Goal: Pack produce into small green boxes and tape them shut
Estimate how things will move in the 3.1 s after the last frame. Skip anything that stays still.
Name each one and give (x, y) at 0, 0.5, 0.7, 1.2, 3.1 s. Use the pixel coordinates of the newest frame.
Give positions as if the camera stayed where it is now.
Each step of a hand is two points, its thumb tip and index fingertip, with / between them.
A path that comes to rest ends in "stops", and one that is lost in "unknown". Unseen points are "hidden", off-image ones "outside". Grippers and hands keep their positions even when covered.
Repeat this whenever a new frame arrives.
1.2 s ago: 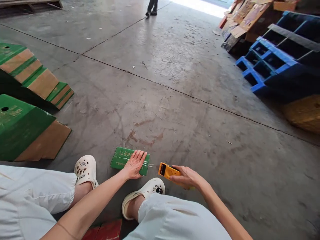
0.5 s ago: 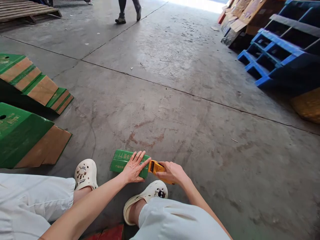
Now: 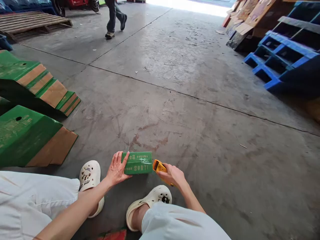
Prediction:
small green cardboard box: (137, 163) (134, 153) (134, 153) (134, 153) (126, 141)
yellow tape dispenser: (162, 171) (155, 166) (150, 164) (149, 162) (127, 144)
left hand: (131, 173)/(128, 153) (133, 151)/(136, 157) (138, 155)/(137, 158) (127, 146)/(126, 149) (125, 158)/(113, 141)
right hand: (160, 172)/(162, 168) (159, 170)/(153, 158) (154, 168)/(148, 156) (152, 166)/(148, 155) (123, 145)/(124, 142)

